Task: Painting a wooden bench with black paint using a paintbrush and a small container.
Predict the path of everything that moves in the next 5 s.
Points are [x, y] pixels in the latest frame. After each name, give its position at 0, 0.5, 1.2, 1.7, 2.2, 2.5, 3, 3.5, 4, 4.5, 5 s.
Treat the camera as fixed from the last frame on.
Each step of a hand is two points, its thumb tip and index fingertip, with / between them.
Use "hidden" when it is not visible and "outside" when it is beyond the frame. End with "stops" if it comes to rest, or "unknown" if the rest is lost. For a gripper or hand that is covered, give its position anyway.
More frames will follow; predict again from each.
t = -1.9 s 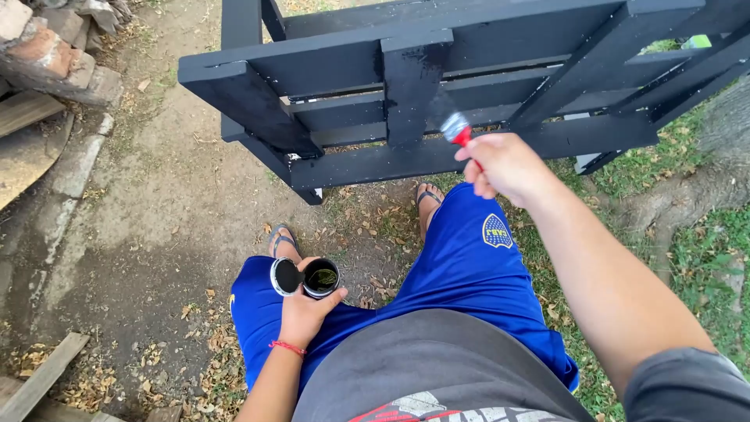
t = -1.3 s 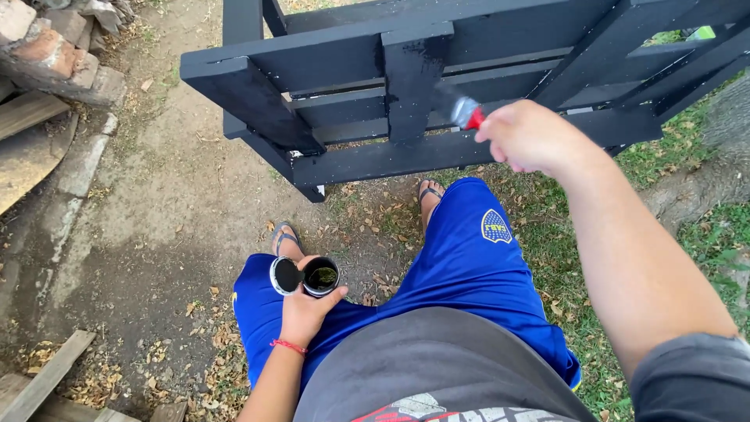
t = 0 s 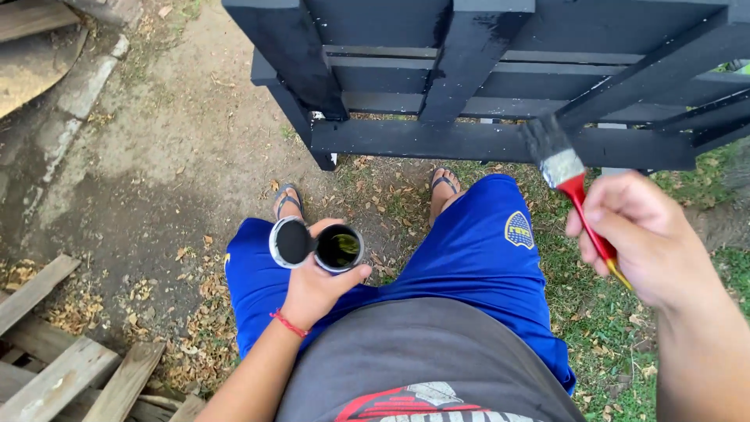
red-handled paintbrush: [573, 188] [586, 239] [605, 316] [499, 314] [478, 309] [473, 303] [495, 243] [522, 210] [504, 169] [481, 109] [486, 128]
small paint container with white flip lid: [337, 250] [395, 270] [410, 284] [422, 289] [423, 294] [424, 293] [411, 258] [353, 240] [322, 248] [315, 246] [314, 246]
left hand: [367, 267]/[343, 228] [407, 275]/[394, 232] [417, 289]/[405, 240] [422, 279]/[421, 246] [424, 281]/[422, 250] [421, 277]/[423, 248] [427, 267]/[407, 222] [380, 258]/[355, 215] [348, 261]/[321, 226] [342, 258]/[314, 224] [341, 258]/[312, 225]

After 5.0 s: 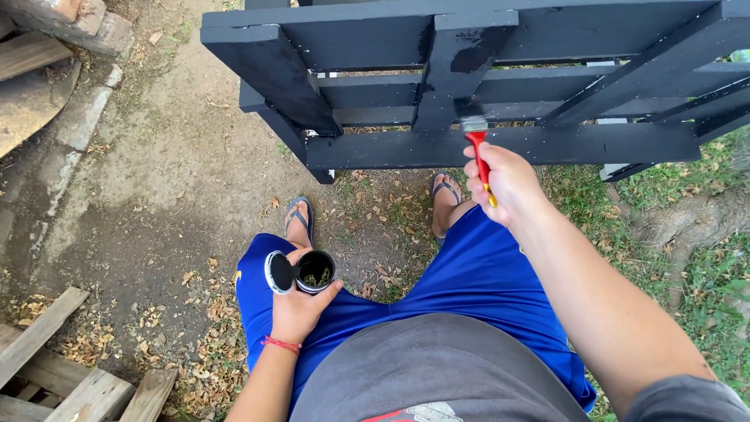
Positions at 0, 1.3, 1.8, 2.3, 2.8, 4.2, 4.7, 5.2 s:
red-handled paintbrush: [477, 143] [489, 104] [472, 116] [475, 117] [482, 107] [454, 146] [452, 144] [448, 146]
right hand: [484, 142]/[469, 149] [489, 118]/[475, 119] [474, 129]/[462, 132] [486, 122]/[462, 125] [481, 119]/[459, 113] [459, 152]/[438, 155] stops

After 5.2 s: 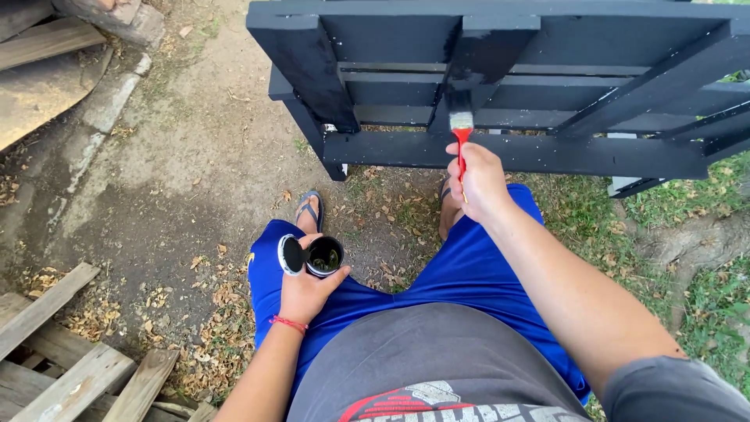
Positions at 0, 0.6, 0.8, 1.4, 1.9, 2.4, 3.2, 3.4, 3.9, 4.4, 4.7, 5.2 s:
red-handled paintbrush: [462, 138] [463, 136] [480, 65] [514, 46] [518, 52] [509, 69] [511, 142] [485, 112] [450, 146] [494, 93] [452, 107] [461, 139]
right hand: [468, 143]/[449, 146] [466, 143]/[449, 143] [482, 76]/[457, 79] [520, 58]/[488, 65] [529, 60]/[500, 65] [515, 78]/[496, 84] [512, 145]/[494, 146] [489, 121]/[469, 130] [455, 145]/[442, 158] [491, 106]/[472, 120] [455, 110]/[441, 126] [468, 137]/[451, 149]

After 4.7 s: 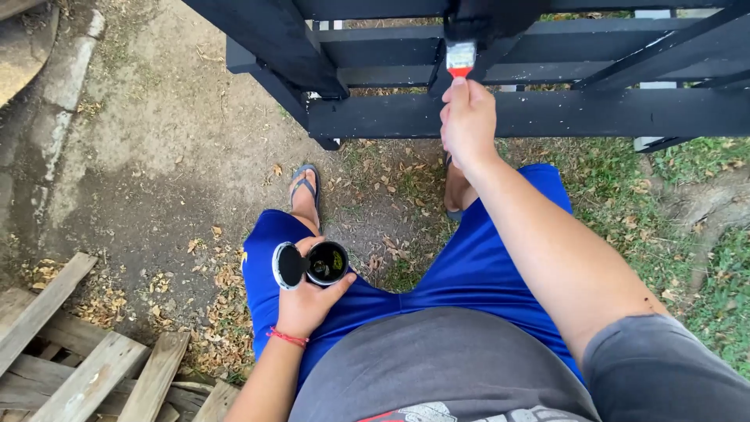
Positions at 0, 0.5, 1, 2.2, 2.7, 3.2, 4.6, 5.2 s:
red-handled paintbrush: [459, 75] [470, 112] [522, 81] [551, 107] [509, 113] [566, 79] [510, 93] [512, 93]
right hand: [463, 79]/[446, 101] [479, 110]/[458, 125] [538, 74]/[501, 121] [550, 118]/[523, 112] [517, 122]/[495, 127] [569, 87]/[561, 113] [514, 96]/[503, 108] [518, 102]/[496, 116]

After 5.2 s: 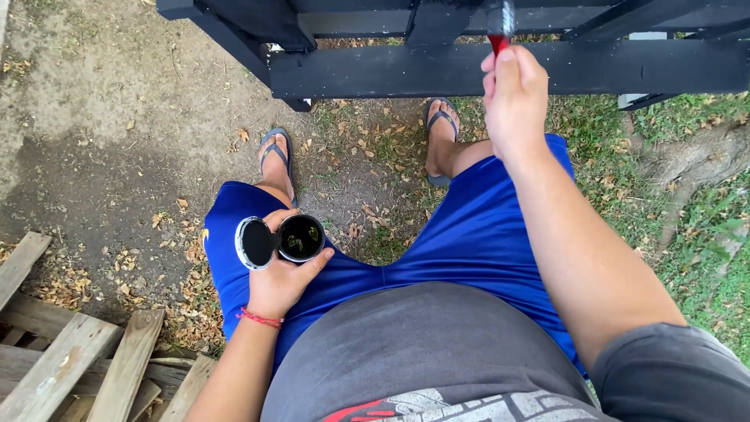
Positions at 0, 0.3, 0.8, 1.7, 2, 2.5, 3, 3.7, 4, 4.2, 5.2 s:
red-handled paintbrush: [500, 43] [471, 37] [448, 77] [452, 32] [436, 53] [450, 44] [456, 61] [470, 68] [454, 84] [467, 69] [432, 92]
left hand: [328, 248]/[296, 216] [327, 249]/[294, 215] [327, 247]/[292, 213] [324, 250]/[290, 216] [325, 247]/[291, 213] [321, 248]/[286, 215] stops
right hand: [507, 55]/[482, 72] [474, 48]/[456, 57] [460, 70]/[437, 85] [462, 33]/[436, 62] [445, 48]/[428, 78] [451, 59]/[435, 57] [455, 75]/[443, 74] [462, 80]/[451, 69] [454, 92]/[441, 90] [463, 83]/[451, 67] [441, 89]/[423, 98]

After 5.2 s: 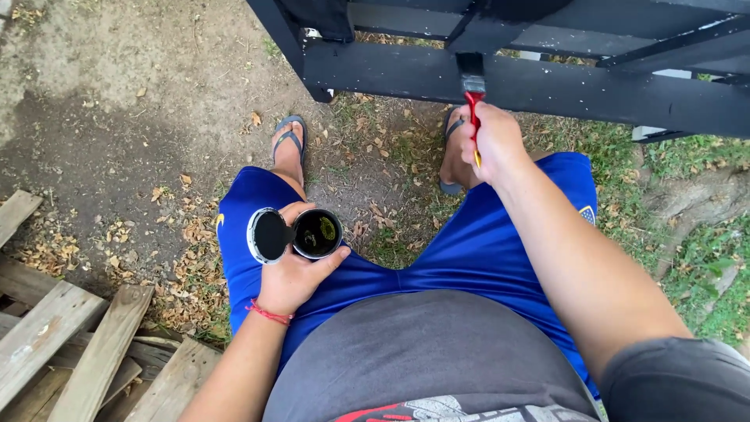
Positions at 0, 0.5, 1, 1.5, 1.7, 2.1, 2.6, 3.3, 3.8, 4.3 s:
red-handled paintbrush: [473, 101] [476, 99] [502, 85] [464, 92] [460, 99] [461, 101] [459, 98] [478, 57] [480, 69] [468, 81]
right hand: [483, 99]/[464, 106] [487, 101]/[466, 109] [507, 93]/[481, 98] [470, 87]/[455, 107] [462, 99]/[451, 107] [458, 110]/[449, 113] [466, 106]/[450, 109] [479, 75]/[457, 73] [478, 84]/[457, 80] [473, 93]/[452, 90]

